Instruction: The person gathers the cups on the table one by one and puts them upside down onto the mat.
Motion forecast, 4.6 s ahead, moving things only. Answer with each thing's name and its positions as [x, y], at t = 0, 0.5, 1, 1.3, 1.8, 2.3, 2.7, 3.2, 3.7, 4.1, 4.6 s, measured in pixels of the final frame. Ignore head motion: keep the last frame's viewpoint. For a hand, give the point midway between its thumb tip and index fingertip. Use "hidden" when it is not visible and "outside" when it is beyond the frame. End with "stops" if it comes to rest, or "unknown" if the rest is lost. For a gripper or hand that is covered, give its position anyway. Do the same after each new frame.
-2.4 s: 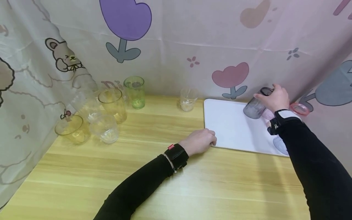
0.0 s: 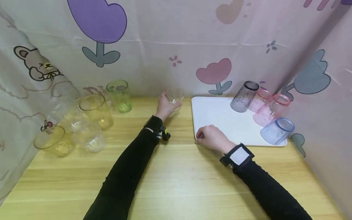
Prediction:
small clear glass: [175, 100] [174, 99] [175, 103] [184, 102] [194, 105] [199, 106] [210, 99] [225, 94] [233, 102] [239, 109] [245, 112]
left hand: [177, 97] [175, 97] [174, 98] [182, 98] [190, 101] [198, 105] [205, 116] [209, 131] [207, 143] stops
right hand: [200, 142] [200, 141] [203, 118] [205, 110] [200, 109] [204, 108] [217, 98] [232, 91] [237, 96] [243, 103] [251, 106]

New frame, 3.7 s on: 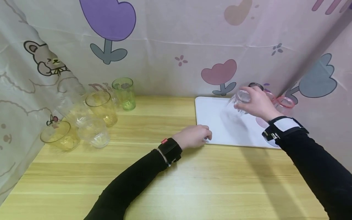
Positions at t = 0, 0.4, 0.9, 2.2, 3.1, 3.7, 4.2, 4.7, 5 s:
small clear glass: [237, 103] [243, 110] [249, 113] [254, 117] stops
clear ribbed glass: [94, 133] [94, 133] [94, 133] [94, 133] [94, 133] [92, 131] [93, 129] [95, 128] [107, 127]
left hand: [210, 143] [209, 143] [209, 143] [205, 131] [124, 111] [88, 130] [96, 136] [97, 133] [109, 129]
right hand: [242, 97] [248, 104] [255, 107] [248, 97] [209, 136] [208, 144] [209, 143] [207, 141] [203, 130]

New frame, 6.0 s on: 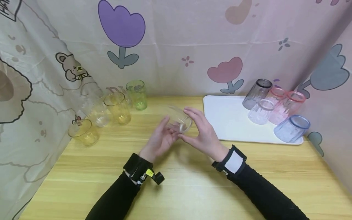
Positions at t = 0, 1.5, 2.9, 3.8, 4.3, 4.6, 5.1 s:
clear ribbed glass: [178, 119] [230, 100] [266, 127] stops
left hand: [176, 118] [213, 128] [217, 139] [219, 139] [205, 123] [187, 117] [141, 103]
right hand: [185, 124] [238, 96] [270, 119] [262, 109] [230, 112] [216, 121] [211, 136]

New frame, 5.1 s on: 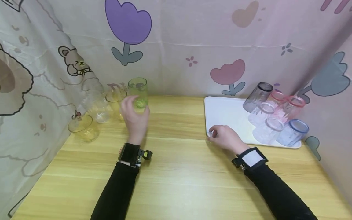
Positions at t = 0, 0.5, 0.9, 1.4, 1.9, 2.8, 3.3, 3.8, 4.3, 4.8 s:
tall amber glass: [118, 105] [119, 103] [119, 103] [119, 103] [126, 104] [161, 107] [177, 111] [184, 115] [192, 113] [213, 97]
left hand: [144, 101] [116, 102] [118, 103] [121, 103] [123, 102] [155, 102] [170, 108] [179, 111] [188, 110] [204, 112]
right hand: [212, 136] [213, 138] [213, 138] [213, 139] [213, 132] [201, 116] [191, 118] [191, 120] [199, 115] [217, 96]

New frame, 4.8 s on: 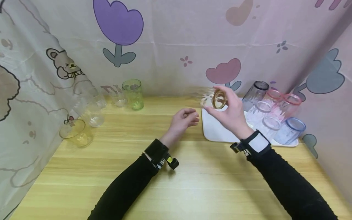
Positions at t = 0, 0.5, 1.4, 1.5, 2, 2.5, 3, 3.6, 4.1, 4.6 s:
tall amber glass: [209, 98] [221, 87] [232, 92] [232, 92] [231, 94] [231, 94] [237, 92] stops
left hand: [200, 113] [214, 126] [213, 140] [213, 141] [213, 140] [213, 138] [193, 116] [147, 91] [131, 91] [133, 91]
right hand: [213, 97] [229, 79] [238, 81] [238, 82] [239, 82] [241, 77] [230, 89] [210, 126] [208, 138] [209, 138]

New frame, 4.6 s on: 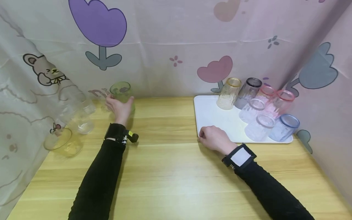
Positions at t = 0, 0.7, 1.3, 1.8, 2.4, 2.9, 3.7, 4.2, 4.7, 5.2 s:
tall green glass: [123, 97] [124, 100] [145, 99] [167, 107] [181, 113] [186, 110] [211, 99] [223, 105] [230, 108] [233, 108]
left hand: [122, 94] [121, 95] [138, 95] [158, 100] [175, 106] [180, 108] [209, 137] [208, 142] stops
right hand: [203, 140] [203, 140] [197, 118] [188, 114] [187, 117] [193, 111] [216, 91] [227, 93] [235, 96] [239, 95]

